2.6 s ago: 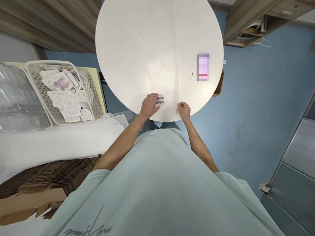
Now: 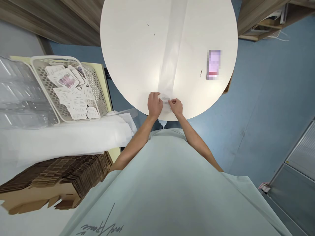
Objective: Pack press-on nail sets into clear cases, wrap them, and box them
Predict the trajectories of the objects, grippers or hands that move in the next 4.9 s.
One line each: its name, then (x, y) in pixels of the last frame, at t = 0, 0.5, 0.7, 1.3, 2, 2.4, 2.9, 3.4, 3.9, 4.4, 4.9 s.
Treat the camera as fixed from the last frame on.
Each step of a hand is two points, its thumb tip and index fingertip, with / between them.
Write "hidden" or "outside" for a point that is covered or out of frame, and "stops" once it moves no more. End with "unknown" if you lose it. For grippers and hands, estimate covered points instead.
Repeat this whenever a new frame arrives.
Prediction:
white foam wrapping strip: (172, 50) (171, 50) (168, 50) (161, 49) (153, 52) (152, 52) (154, 50) (160, 56) (151, 63) (149, 63) (159, 76)
left hand: (160, 99)/(162, 94) (165, 112)/(170, 101) (164, 111)/(169, 101) (165, 110)/(168, 101) (165, 106)/(161, 99) (160, 95)/(155, 102) (160, 95)/(157, 97) (162, 100)/(164, 94) (160, 98)/(159, 100) (161, 95)/(162, 86) (165, 109)/(164, 98)
right hand: (169, 100)/(170, 102) (169, 100)/(171, 102) (169, 101)/(171, 103) (174, 106)/(167, 100) (169, 100)/(167, 98) (166, 94)/(168, 94) (168, 93)/(167, 91) (169, 104)/(165, 96) (167, 93)/(167, 93) (166, 91)/(160, 87) (169, 108)/(166, 99)

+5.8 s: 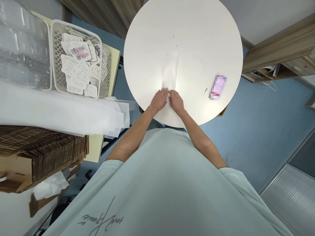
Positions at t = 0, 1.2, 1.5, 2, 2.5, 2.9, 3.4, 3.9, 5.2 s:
white foam wrapping strip: (170, 74) (163, 88) (163, 85) (167, 95) (166, 94) (164, 97) (165, 100) (145, 91) (144, 92)
left hand: (165, 98)/(169, 91) (162, 100)/(159, 96) (165, 101)/(167, 92) (163, 114)/(167, 101) (163, 100)/(161, 101) (160, 100)/(155, 100) (160, 105)/(160, 99) (140, 95)/(141, 89) (22, 167)/(13, 164)
right hand: (170, 97)/(168, 91) (166, 95)/(169, 93) (166, 98)/(164, 91) (165, 111)/(167, 100) (167, 96)/(169, 93) (167, 94)/(166, 89) (167, 103)/(169, 104) (149, 94)/(151, 94) (100, 133)/(109, 130)

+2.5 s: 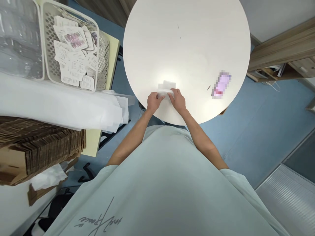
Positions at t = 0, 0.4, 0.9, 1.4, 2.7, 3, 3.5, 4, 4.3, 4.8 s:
white foam wrapping strip: (167, 90) (164, 93) (166, 97) (145, 86) stops
small brown cardboard mailer box: (11, 166) (11, 166) (11, 166) (11, 166) (11, 166) (8, 134) (17, 131) (3, 140) outside (70, 61)
left hand: (164, 96)/(161, 97) (161, 96)/(155, 96) (160, 101)/(160, 95) (140, 90)/(140, 84) (13, 161)/(4, 158) (31, 152)/(28, 149) (23, 156)/(38, 148) outside outside (47, 168)/(78, 140)
right hand: (168, 93)/(170, 89) (168, 91)/(168, 84) (168, 100)/(169, 101) (149, 89)/(151, 90) (96, 129)/(106, 125) (36, 154)/(56, 145) (30, 162)/(31, 151) (57, 149)/(58, 140) (29, 161)/(25, 148) (76, 159)/(99, 100)

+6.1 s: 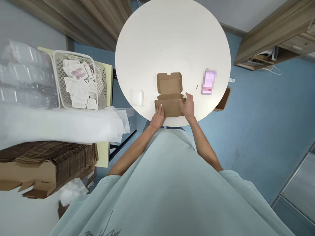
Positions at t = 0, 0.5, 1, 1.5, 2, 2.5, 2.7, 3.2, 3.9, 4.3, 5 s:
left hand: (164, 117)/(164, 107) (162, 115)/(161, 107) (159, 113)/(159, 103) (154, 110)/(152, 104) (163, 108)/(161, 106) (161, 110)/(161, 110) (161, 110)/(161, 111) (160, 110)/(160, 110) (160, 111)/(160, 111) (160, 109)/(160, 109) (138, 99)/(133, 97)
right hand: (180, 100)/(184, 92) (170, 101)/(177, 87) (171, 113)/(177, 94) (171, 113)/(176, 95) (170, 114)/(176, 95) (169, 115)/(174, 94) (168, 114)/(174, 94) (186, 108)/(187, 107) (181, 108)/(180, 111) (182, 108)/(181, 110) (183, 109)/(184, 113)

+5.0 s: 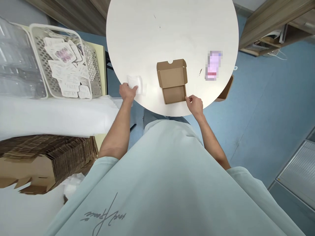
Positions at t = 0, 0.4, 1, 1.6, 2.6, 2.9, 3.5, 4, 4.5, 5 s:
white foam wrapping strip: (135, 85) (141, 87) (174, 93) (173, 95) (171, 97) (173, 95) (175, 97) (175, 97) (175, 99) hidden
small brown cardboard mailer box: (173, 83) (172, 82) (173, 81) (173, 81) (178, 86) (177, 84) (175, 91) (176, 92) (176, 93) (175, 98)
left hand: (136, 86)/(130, 85) (140, 89)/(133, 85) (169, 94)/(166, 94) (168, 96)/(168, 95) (172, 75)/(166, 70) (169, 77)/(163, 69) (169, 87)/(162, 78) (165, 93)/(164, 85) (166, 96)/(165, 88) (165, 108)/(163, 98)
right hand: (186, 96)/(187, 101) (180, 96)/(180, 100) (175, 91)/(177, 95) (177, 94)/(176, 96) (187, 82)/(190, 83) unknown

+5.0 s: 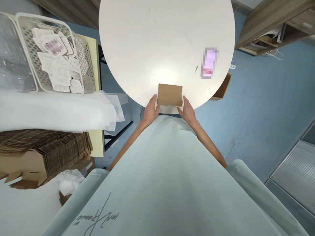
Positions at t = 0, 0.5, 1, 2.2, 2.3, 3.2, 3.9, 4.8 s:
small brown cardboard mailer box: (170, 95) (170, 96) (170, 96) (173, 96) (172, 96) (178, 112) (210, 122) (231, 85)
left hand: (159, 106)/(158, 95) (159, 104)/(162, 101) (158, 105)/(160, 98) (162, 96)/(160, 92) (162, 95)/(160, 93) (169, 119)/(168, 114) (196, 122)/(193, 120) (227, 92)/(226, 91)
right hand: (178, 107)/(181, 96) (181, 105)/(178, 103) (180, 105)/(179, 103) (183, 96)/(182, 92) (184, 95)/(182, 92) (184, 113)/(187, 113) (217, 130)/(217, 126) (225, 92)/(227, 92)

